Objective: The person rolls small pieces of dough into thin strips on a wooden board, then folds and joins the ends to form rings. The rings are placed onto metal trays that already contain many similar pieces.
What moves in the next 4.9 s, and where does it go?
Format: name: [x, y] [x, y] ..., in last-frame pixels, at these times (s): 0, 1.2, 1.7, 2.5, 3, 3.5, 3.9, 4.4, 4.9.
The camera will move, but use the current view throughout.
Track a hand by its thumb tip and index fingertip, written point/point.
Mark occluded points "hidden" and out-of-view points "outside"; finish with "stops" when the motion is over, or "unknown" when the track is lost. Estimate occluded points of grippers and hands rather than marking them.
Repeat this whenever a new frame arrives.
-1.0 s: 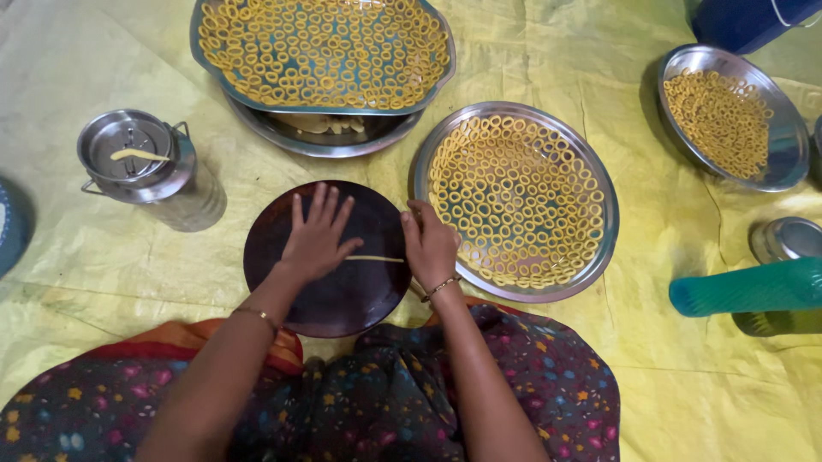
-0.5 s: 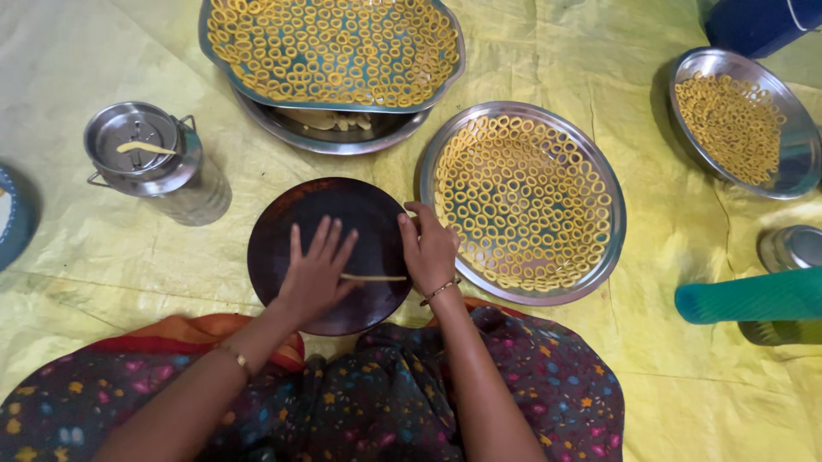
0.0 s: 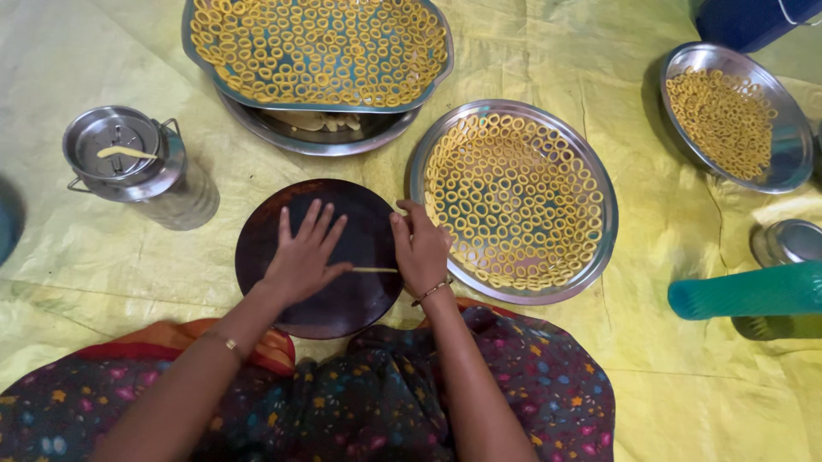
thin yellow dough strip: [344, 268] [319, 270] [310, 259] [320, 256] [329, 282] [328, 278] [327, 276] [325, 280] [326, 264]
left hand: [349, 268]/[340, 217] [288, 259]/[272, 227] [389, 249]/[376, 202] [394, 234]/[385, 194] [415, 298]/[408, 248] [388, 273]/[376, 224] [389, 260]/[374, 214] [395, 298]/[389, 246] [384, 233]/[367, 187]
right hand: [394, 215]/[401, 204] [393, 219]/[395, 217] [394, 217]/[397, 211] [393, 221]/[395, 215] [386, 224]/[386, 220] [392, 221]/[393, 215] stops

